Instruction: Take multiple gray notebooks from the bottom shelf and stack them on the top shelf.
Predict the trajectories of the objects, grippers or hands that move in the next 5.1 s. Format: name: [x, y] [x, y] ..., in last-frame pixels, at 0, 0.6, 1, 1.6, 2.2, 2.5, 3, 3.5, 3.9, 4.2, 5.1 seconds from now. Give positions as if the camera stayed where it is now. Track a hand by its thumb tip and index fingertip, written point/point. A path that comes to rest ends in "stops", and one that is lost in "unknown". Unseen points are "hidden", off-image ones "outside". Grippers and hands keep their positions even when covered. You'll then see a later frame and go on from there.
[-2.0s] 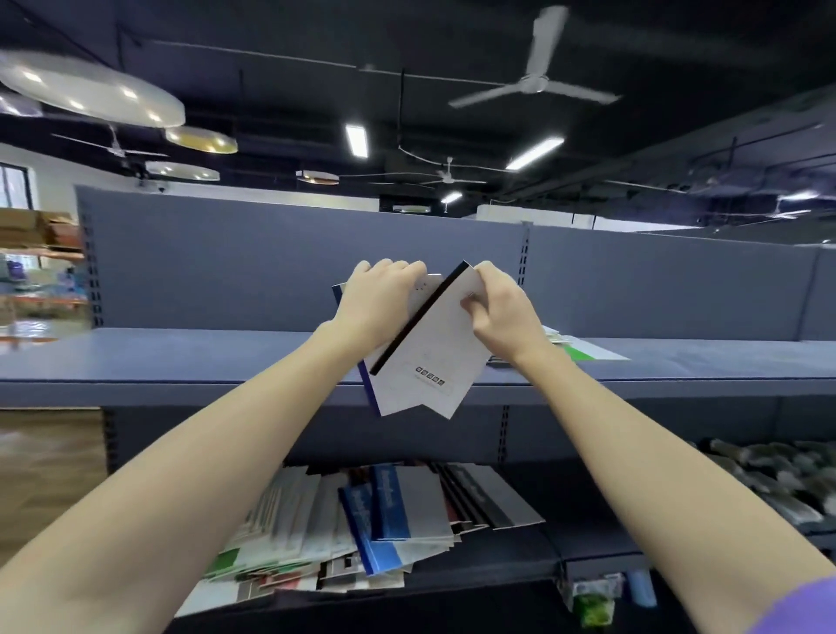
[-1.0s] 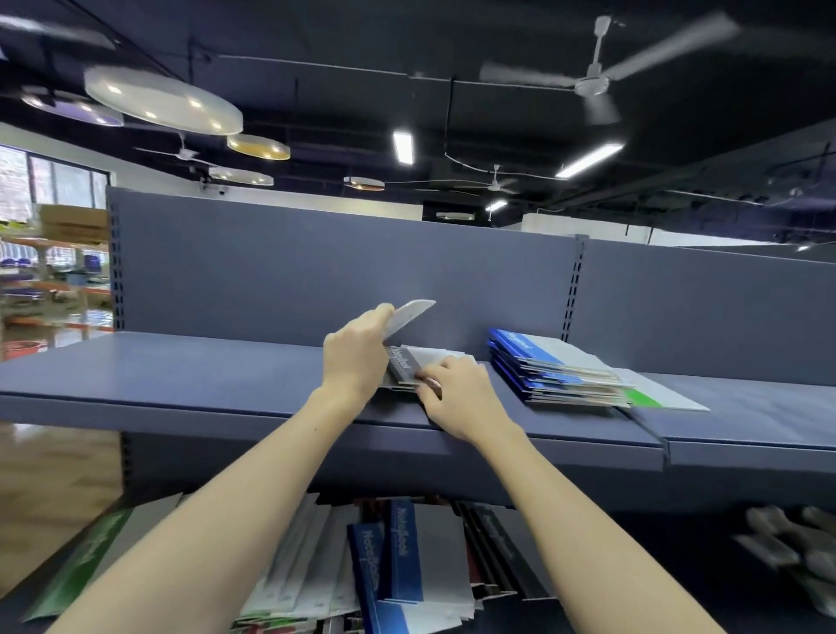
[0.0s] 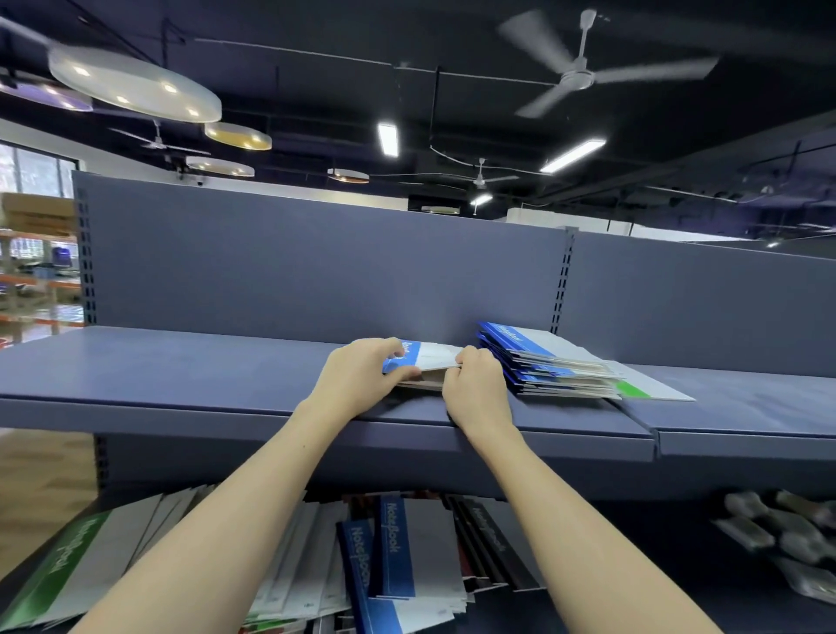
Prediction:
blue notebook: [421, 356] [422, 341] [486, 273] [530, 339] [545, 345] stops
gray notebook: [509, 540] [509, 540] [509, 540] [509, 540] [509, 540] [509, 540] [509, 540] [509, 540] [531, 541] [540, 548] [536, 581]
blue notebook: [418, 546] [418, 546] [418, 546] [418, 546] [418, 546] [418, 546] [418, 546] [418, 546] [436, 563] [438, 556] [438, 566]
left hand: [412, 362]/[398, 356] [395, 348]/[396, 333] [432, 356]/[427, 348] [464, 372]/[460, 371] [589, 551]/[588, 543] [487, 584]/[485, 560] [407, 616]/[398, 578] [432, 630]/[402, 579] [433, 617]/[414, 590] [416, 604]/[420, 581] [402, 621]/[419, 613]
right hand: [463, 368]/[459, 366] [461, 363]/[434, 334] [535, 317]/[508, 275] [549, 372]/[547, 355] [615, 557]/[618, 551] [537, 594]/[539, 585] [472, 617]/[471, 582] [474, 601]/[477, 557] [522, 599]/[505, 557] [538, 587]/[523, 565] outside/[544, 595]

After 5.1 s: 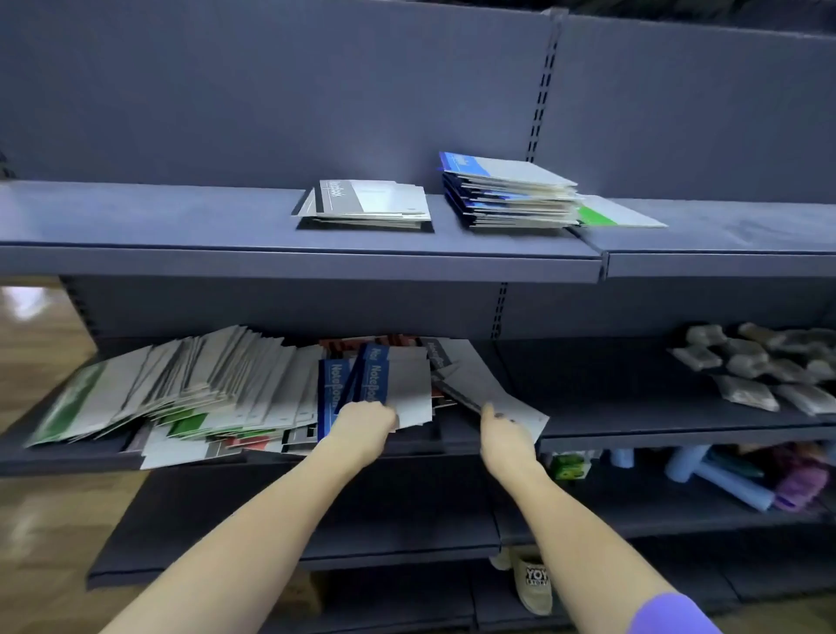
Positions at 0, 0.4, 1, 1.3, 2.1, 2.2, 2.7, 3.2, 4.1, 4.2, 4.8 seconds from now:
gray notebook: [491, 397] [478, 363] [395, 390] [394, 407] [420, 419] [428, 420] [500, 420] [599, 431] [370, 151] [338, 147] [345, 165]
gray notebook: hidden hidden hidden hidden hidden hidden hidden hidden [331, 246] [312, 234] [288, 167]
blue notebook: [393, 386] [398, 403] [368, 452] [374, 465] [404, 479] [411, 481] [473, 506] [576, 540] [354, 276] [333, 261] [276, 219]
blue notebook: hidden hidden hidden hidden hidden hidden [560, 379] [659, 346] hidden hidden [261, 96]
left hand: [363, 426]/[380, 421] [356, 442]/[386, 414] [331, 454]/[327, 423] [343, 443]/[337, 411] [383, 440]/[384, 396] [394, 442]/[394, 398] [447, 456]/[437, 389] [551, 444]/[530, 373] [311, 127]/[290, 134] [281, 120]/[265, 129] [237, 133]/[234, 127]
right hand: [495, 436]/[494, 406] [493, 421]/[510, 382] [367, 441]/[383, 419] [408, 430]/[433, 410] [430, 450]/[439, 439] [440, 452]/[450, 439] [516, 464]/[524, 442] [632, 462]/[632, 417] [394, 176]/[416, 167] [362, 168]/[381, 161] [385, 163]/[385, 159]

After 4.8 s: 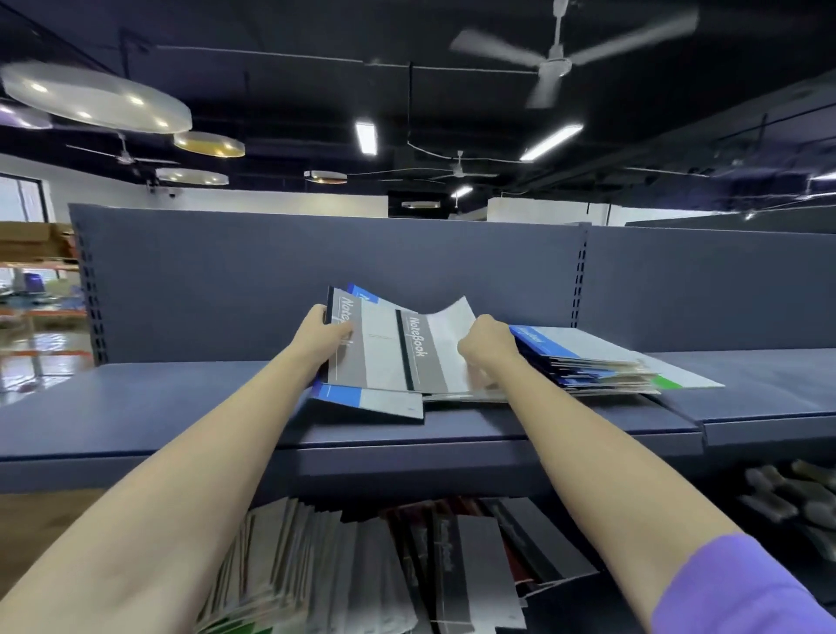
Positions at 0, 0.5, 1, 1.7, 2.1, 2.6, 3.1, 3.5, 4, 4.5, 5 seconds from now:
gray notebook: [441, 349] [434, 368] [472, 371] hidden hidden hidden hidden hidden hidden hidden hidden
gray notebook: [366, 342] [347, 344] [353, 343] [418, 346] [434, 366] [458, 373] stops
blue notebook: [370, 397] [340, 405] [348, 400] [354, 359] [341, 349] [392, 325] [531, 319] [567, 336] [564, 343] [562, 351] hidden
blue notebook: [370, 297] [356, 297] [355, 295] [355, 298] [332, 290] [384, 272] [482, 280] [496, 315] [485, 308] [513, 304] [566, 335]
blue notebook: hidden hidden [292, 314] [307, 306] [277, 304] [330, 290] [443, 280] [449, 296] [429, 288] [446, 308] [473, 313]
left hand: [347, 326]/[342, 320] [320, 328]/[315, 324] [323, 329]/[303, 324] [326, 327]/[307, 317] [301, 325]/[282, 314] [352, 304]/[338, 304] [472, 295]/[451, 287] [474, 311]/[453, 303] [457, 307]/[436, 296] [450, 305]/[434, 300] [458, 309]/[443, 300]
right hand: [477, 346]/[475, 342] [440, 344]/[437, 342] [378, 344]/[395, 358] [460, 342]/[464, 340] [465, 361]/[474, 350] [428, 285]/[418, 313] [552, 308]/[570, 310] [596, 331]/[596, 329] [587, 325]/[576, 317] [541, 311]/[547, 313] [605, 334]/[602, 329]

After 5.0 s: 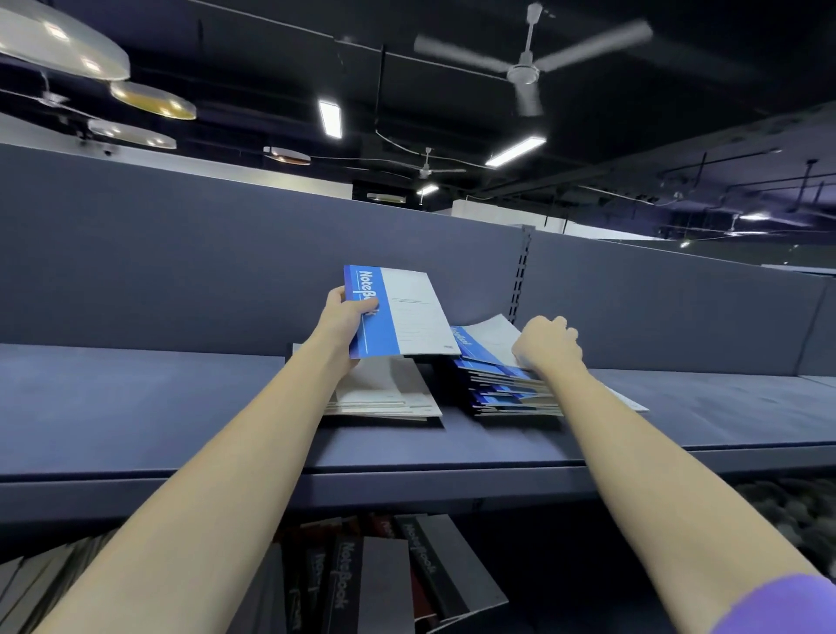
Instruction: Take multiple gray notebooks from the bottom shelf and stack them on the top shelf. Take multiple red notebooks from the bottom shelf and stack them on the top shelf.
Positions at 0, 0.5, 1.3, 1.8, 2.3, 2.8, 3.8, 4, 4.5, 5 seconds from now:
blue notebook: [496, 345] [492, 364] hidden hidden hidden hidden hidden hidden hidden hidden
blue notebook: [398, 312] [430, 320] [489, 347] [514, 350] stops
gray notebook: [371, 584] [371, 584] [371, 584] [371, 584] [371, 584] [371, 584] [408, 590] [417, 586] [462, 568] [446, 571]
left hand: [376, 305]/[363, 294] [395, 323]/[393, 309] [419, 348]/[416, 356] [483, 387]/[476, 387] [509, 629]/[510, 624] outside outside/[362, 590] outside/[359, 590] [417, 626]/[391, 575] [384, 596]/[352, 571]
right hand: [536, 347]/[534, 341] [473, 310]/[477, 316] [538, 350]/[529, 361] [591, 394]/[577, 390] [587, 594]/[582, 586] outside [418, 599]/[439, 564] [428, 595]/[449, 566] [449, 580]/[488, 559] [435, 585]/[465, 566]

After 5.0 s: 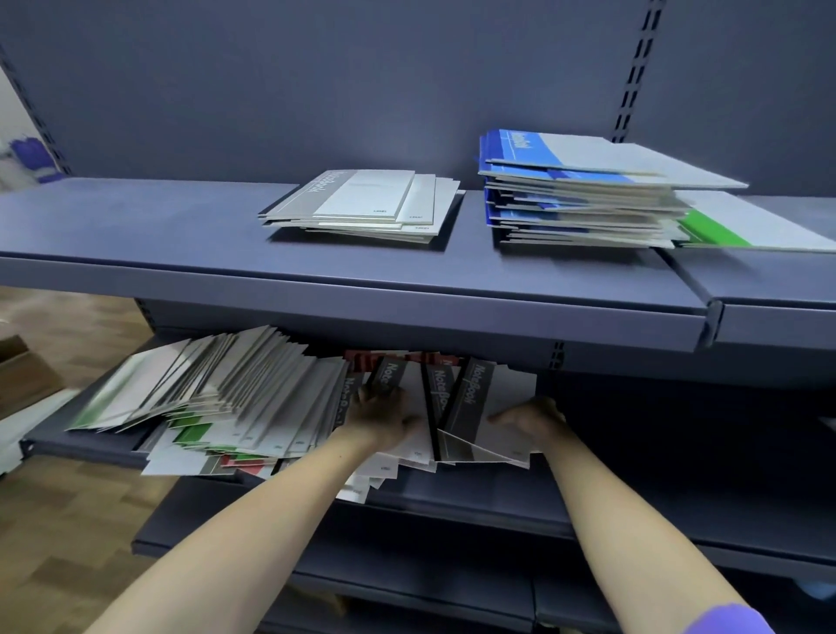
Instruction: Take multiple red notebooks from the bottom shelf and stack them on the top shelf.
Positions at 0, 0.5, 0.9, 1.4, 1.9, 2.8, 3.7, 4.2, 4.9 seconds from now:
gray notebook: [490, 412] [488, 403] [484, 403] [493, 425] [528, 480] [441, 594] [459, 441] [379, 274] [335, 168]
bunch of red and gray notebooks: [439, 412] [433, 408] [432, 412] [442, 430] [451, 478] [364, 574] [373, 380] [263, 225] [213, 158]
left hand: [421, 417]/[401, 393] [415, 414]/[412, 399] [414, 413]/[414, 399] [418, 426]/[422, 416] [425, 464]/[425, 462] [376, 535]/[392, 542] [380, 425]/[375, 368] [289, 220]/[301, 218] [227, 155]/[235, 150]
right hand: [478, 421]/[528, 415] [489, 421]/[507, 417] [492, 415]/[524, 401] [502, 439]/[526, 420] [541, 498]/[566, 472] [448, 631]/[477, 580] [475, 466]/[518, 432] [401, 304]/[456, 276] [353, 170]/[405, 168]

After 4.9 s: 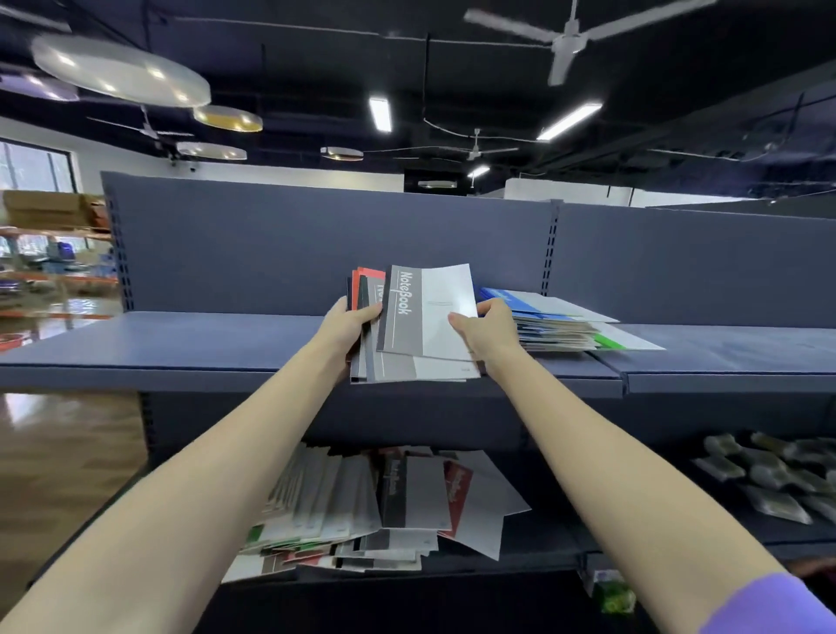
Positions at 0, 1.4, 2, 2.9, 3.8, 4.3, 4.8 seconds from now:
gray notebook: [430, 312] [443, 323] hidden hidden hidden hidden hidden
gray notebook: [415, 367] [347, 307] [415, 318] [413, 324] hidden hidden hidden
gray notebook: hidden hidden [337, 305] [349, 304] [408, 319] stops
bunch of red and gray notebooks: [366, 307] [304, 301] [288, 283] [300, 282] [322, 307] [315, 298] [338, 293]
left hand: [380, 307]/[376, 303] [320, 292]/[325, 298] [308, 293]/[305, 291] [321, 290]/[322, 290] [305, 297]/[296, 294] [293, 292]/[284, 290] [313, 284]/[313, 284]
right hand: [450, 315]/[471, 313] [366, 302]/[391, 309] [443, 324]/[452, 319] [431, 289]/[440, 301] [431, 315]/[448, 313] [433, 315]/[425, 314] [417, 316]/[426, 323]

